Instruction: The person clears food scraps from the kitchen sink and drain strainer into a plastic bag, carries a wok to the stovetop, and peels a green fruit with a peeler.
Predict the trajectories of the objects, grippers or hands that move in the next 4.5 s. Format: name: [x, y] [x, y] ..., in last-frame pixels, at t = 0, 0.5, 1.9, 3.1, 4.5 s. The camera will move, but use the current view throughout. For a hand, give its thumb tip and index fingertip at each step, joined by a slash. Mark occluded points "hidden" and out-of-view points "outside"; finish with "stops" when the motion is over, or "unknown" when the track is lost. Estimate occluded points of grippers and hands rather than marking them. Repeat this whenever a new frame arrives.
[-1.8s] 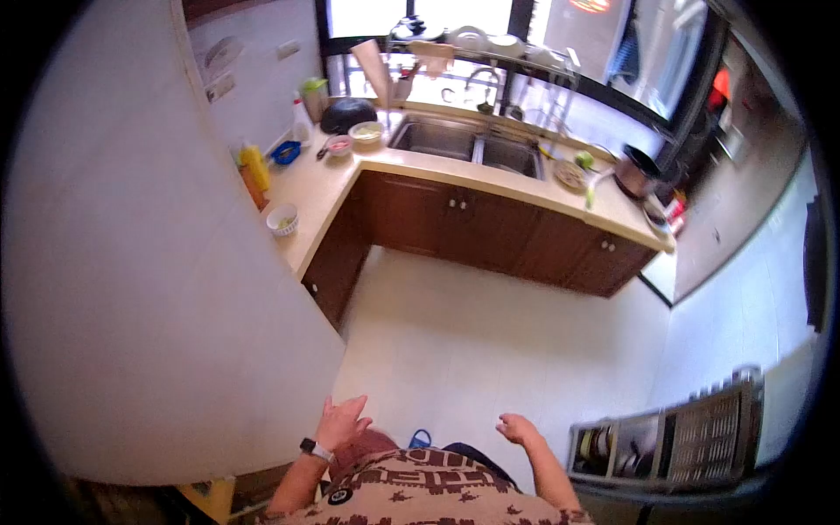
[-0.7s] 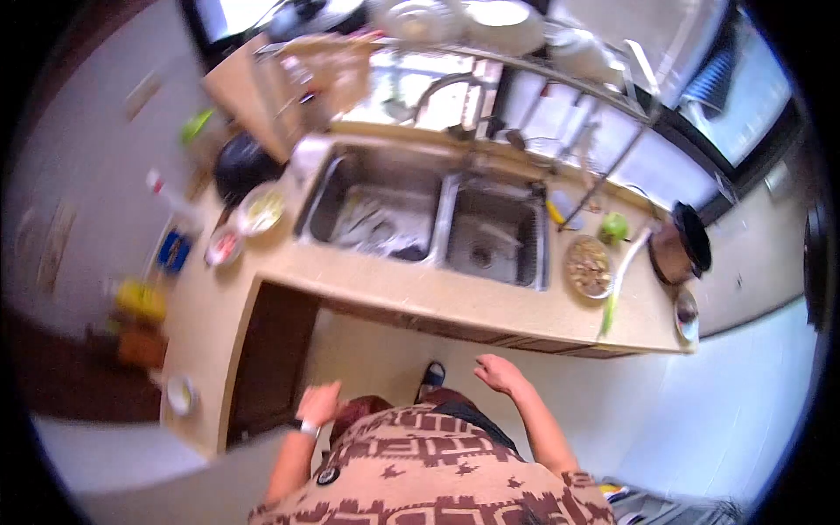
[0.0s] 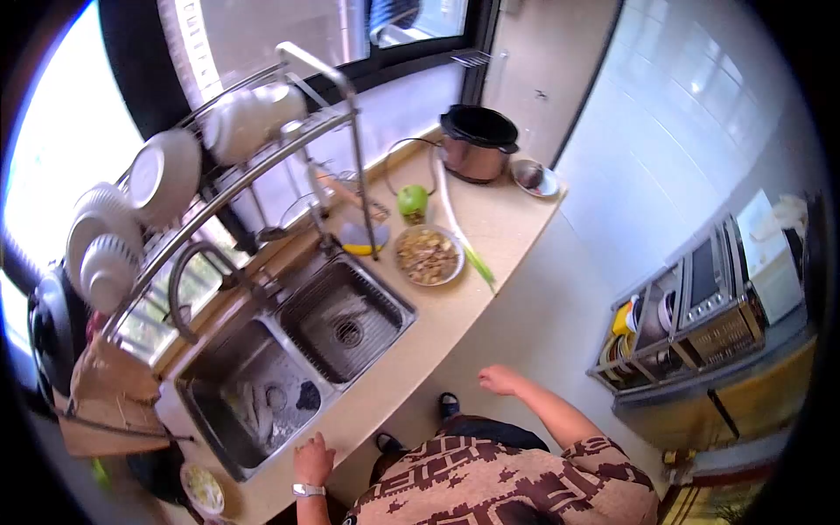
yellow plastic bag: hidden hidden [509, 174] [509, 174] [477, 195]
white plastic bag with red print: hidden hidden [496, 170] [498, 169] [500, 207]
left hand: [336, 454]/[321, 441] [509, 340]/[499, 326] [521, 208]/[503, 194] [522, 203]/[505, 195] [522, 212]/[504, 206]
right hand: [481, 385]/[479, 378] [583, 347]/[582, 344] [528, 182]/[524, 184] [511, 180]/[507, 179] [488, 199]/[482, 197]

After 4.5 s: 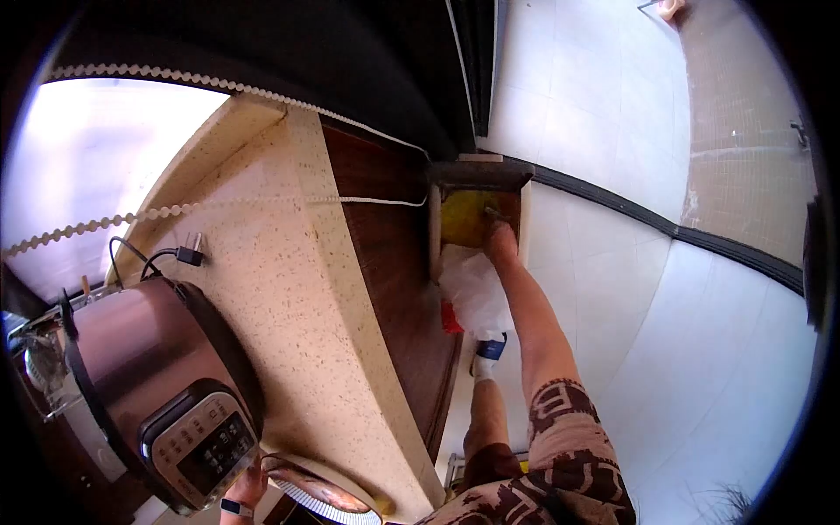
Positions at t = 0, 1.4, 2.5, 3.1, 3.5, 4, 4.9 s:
yellow plastic bag: [465, 217] [661, 455] [575, 323] [463, 221] [447, 232] [458, 208] [480, 332]
white plastic bag with red print: [472, 291] [623, 506] [562, 389] [497, 251] hidden hidden [469, 213]
small crumpled yellow bag: hidden hidden [586, 226] [586, 226] [586, 221] [597, 221] [504, 230]
left hand: [267, 472]/[252, 442] outside [598, 460]/[548, 397] [496, 251]/[484, 226] [499, 217]/[487, 210] [511, 227]/[503, 209] [478, 368]/[459, 351]
right hand: [487, 237]/[487, 217] [627, 507]/[631, 493] [607, 309]/[598, 299] [593, 270]/[589, 266] [576, 237]/[581, 230] [602, 233]/[603, 231] [515, 281]/[503, 246]

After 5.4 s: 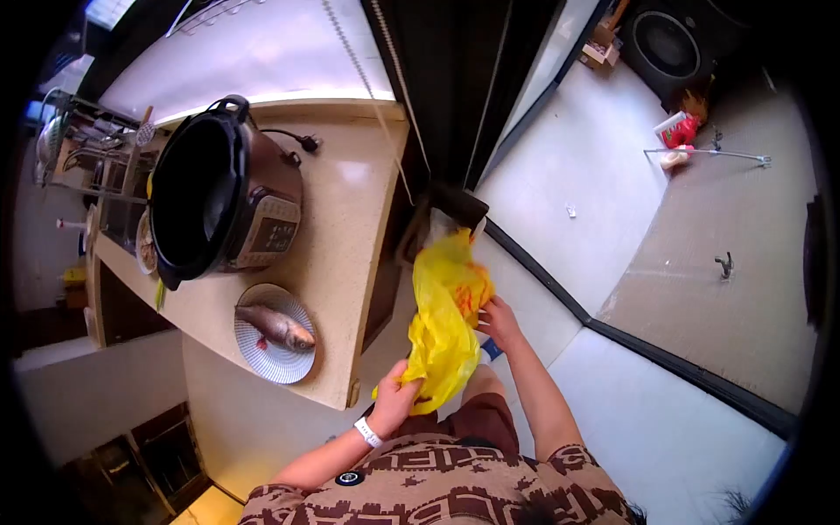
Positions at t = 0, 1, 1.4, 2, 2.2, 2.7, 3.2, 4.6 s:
yellow plastic bag: [444, 322] [417, 376] [429, 405] [313, 512] outside outside [148, 438] [63, 298]
small crumpled yellow bag: [454, 235] [445, 233] [425, 281] hidden hidden hidden hidden hidden
left hand: [420, 376]/[422, 366] [403, 394]/[407, 389] [398, 414]/[403, 398] [288, 524]/[242, 511] outside/[261, 510] outside [138, 457]/[139, 449] [51, 313]/[52, 310]
right hand: [483, 300]/[478, 294] [425, 258]/[431, 237] [449, 375]/[442, 361] [308, 444]/[313, 444] [230, 496]/[245, 500] [229, 502]/[225, 490] [140, 412]/[139, 409] [73, 259]/[76, 260]

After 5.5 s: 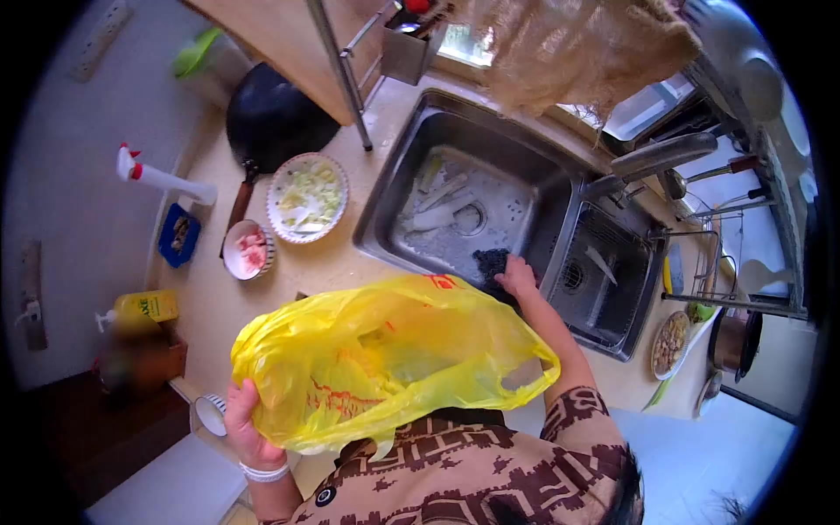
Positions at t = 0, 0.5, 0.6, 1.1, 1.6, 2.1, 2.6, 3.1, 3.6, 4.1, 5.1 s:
yellow plastic bag: [381, 364] [413, 340] [414, 340] [380, 320] [359, 310] [397, 296] [416, 309] [382, 324] [375, 302] [398, 297] [382, 306]
dark scouring pad: [491, 264] [536, 219] [576, 244] hidden hidden hidden hidden hidden hidden hidden [560, 260]
bunch of pale vegetable scraps: [434, 201] [434, 201] [434, 201] [434, 201] [421, 227] [487, 203] [432, 271] hidden hidden hidden hidden
small pale vegetable scrap: hidden hidden hidden hidden hidden [414, 217] [414, 217] [414, 217] [404, 238] [439, 290] hidden
left hand: [245, 379]/[253, 353] [267, 363]/[276, 338] [266, 357]/[276, 331] [254, 349]/[258, 317] [257, 340]/[264, 316] [305, 286]/[315, 254] [358, 261]/[378, 216] [264, 348]/[276, 309] [274, 355]/[271, 303] [330, 329]/[338, 275] [278, 380]/[272, 320]
right hand: [497, 278]/[510, 256] [541, 235]/[552, 218] [576, 248]/[589, 235] [470, 236]/[465, 201] [440, 233]/[422, 212] [490, 221]/[488, 206] [428, 292]/[421, 268] [458, 269]/[445, 263] [420, 241]/[415, 231] [452, 296]/[448, 282] [466, 242]/[458, 233]

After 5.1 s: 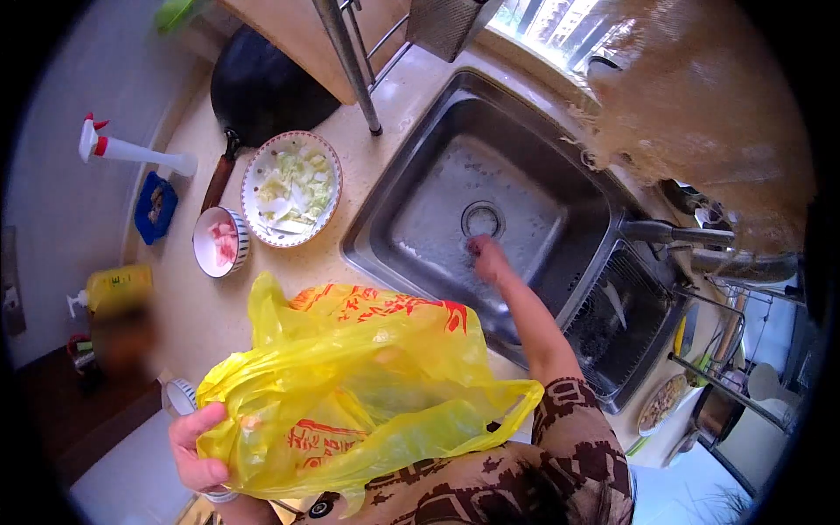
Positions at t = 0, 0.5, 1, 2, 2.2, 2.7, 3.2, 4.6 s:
yellow plastic bag: [354, 391] [354, 375] [350, 375] [350, 364] [352, 365] [357, 363] [361, 361] [275, 456]
left hand: [226, 475]/[214, 401] [227, 460]/[218, 386] [223, 458]/[216, 388] [224, 436]/[222, 365] [224, 432]/[221, 361] unknown
right hand: [476, 253]/[469, 240] [475, 249]/[469, 237] [471, 231]/[467, 213] [473, 249]/[473, 234] [474, 247]/[475, 235] [473, 235]/[478, 236] [482, 240]/[482, 232] [374, 351]/[371, 326]

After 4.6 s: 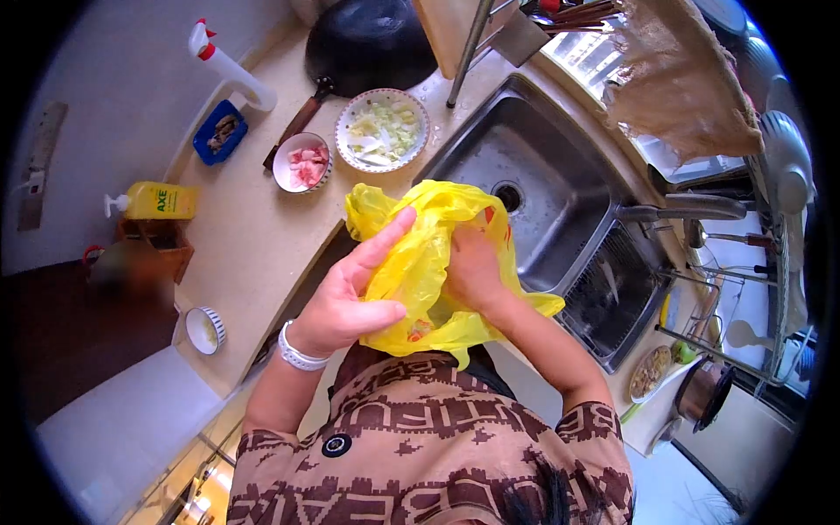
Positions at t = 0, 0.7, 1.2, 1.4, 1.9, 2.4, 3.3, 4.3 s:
yellow plastic bag: [430, 269] [423, 265] [448, 281] [456, 285] [464, 283] [452, 264] [454, 256] [443, 243]
dark scouring pad: [594, 290] [594, 290] [594, 290] [594, 290] [594, 290] [594, 290] [594, 290] [542, 218]
metal drain strainer: hidden [449, 271] [477, 295] [483, 292] [564, 290] [517, 195] stops
left hand: [403, 312]/[413, 216] [380, 309]/[382, 208] [409, 322]/[421, 228] [408, 320]/[419, 230] [384, 317]/[384, 220] [374, 318]/[342, 234] [369, 281]/[327, 203] [347, 269]/[320, 197]
right hand: [447, 257]/[445, 237] [447, 293]/[443, 251] [474, 310]/[477, 278] [488, 306]/[490, 277] [545, 325]/[567, 266] [508, 210]/[517, 206] [664, 218]/[663, 218] [541, 221]/[552, 217]

